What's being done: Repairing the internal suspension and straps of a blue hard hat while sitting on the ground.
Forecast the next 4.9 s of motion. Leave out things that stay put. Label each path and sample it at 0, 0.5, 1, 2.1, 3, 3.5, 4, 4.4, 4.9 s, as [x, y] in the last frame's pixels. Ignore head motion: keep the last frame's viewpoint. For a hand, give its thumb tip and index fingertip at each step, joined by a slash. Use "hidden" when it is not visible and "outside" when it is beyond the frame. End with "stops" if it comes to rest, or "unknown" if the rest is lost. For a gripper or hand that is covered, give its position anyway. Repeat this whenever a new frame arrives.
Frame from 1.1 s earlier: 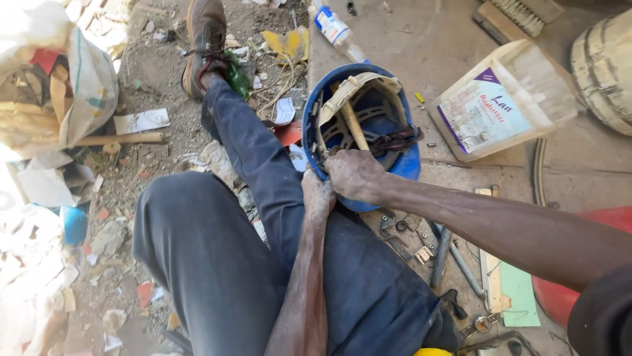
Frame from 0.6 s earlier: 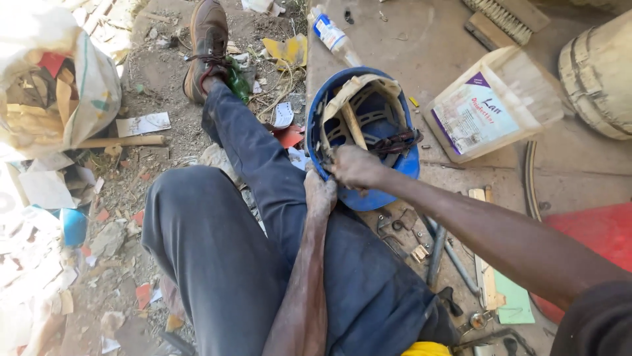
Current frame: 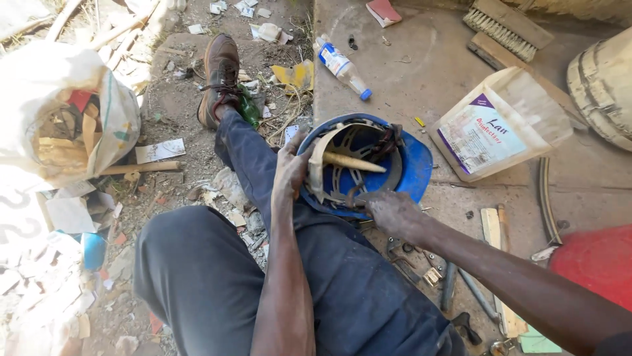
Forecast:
blue hard hat: [363, 166] [373, 165] [371, 164] [375, 173] [385, 172] [389, 171] [398, 177] [399, 193] [408, 202]
pointed wooden stick: [350, 162] [350, 162] [350, 162] [350, 162] [350, 162] [350, 162] [350, 162] [376, 191] [385, 208]
left hand: [316, 141]/[299, 129] [316, 162]/[324, 129] [315, 163]/[325, 124] [324, 169]/[334, 132] [325, 180]/[329, 157] [327, 178]/[334, 169] [335, 179]/[335, 168] [338, 182]/[340, 168] [337, 184]/[336, 176]
right hand: [371, 208]/[369, 211] [369, 217]/[374, 229] [343, 209]/[345, 218] [344, 207]/[351, 215] [356, 215]/[362, 223] [362, 215]/[368, 226] [400, 258]/[394, 250] [374, 180]/[380, 182] [378, 185]/[378, 196]

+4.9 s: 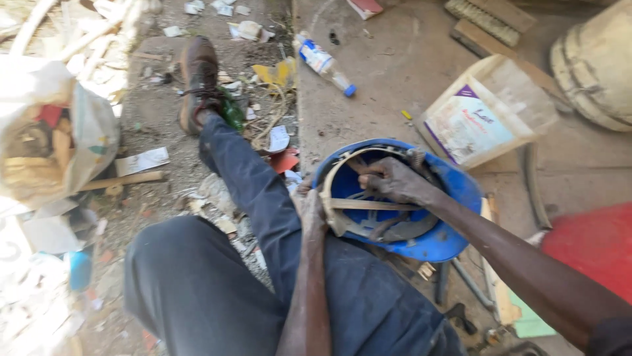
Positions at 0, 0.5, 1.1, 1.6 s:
blue hard hat: [393, 198] [380, 191] [375, 191] [384, 208]
pointed wooden stick: [371, 206] [365, 197] [467, 172] [497, 209]
short dark flat strip: hidden hidden [448, 187] [500, 213]
left hand: [322, 185]/[320, 178] [316, 183]/[315, 176] [313, 183]/[314, 173] [316, 158]/[307, 146]
right hand: [362, 184]/[363, 195] [352, 203]/[345, 193] [470, 170]/[465, 165] [500, 210]/[495, 207]

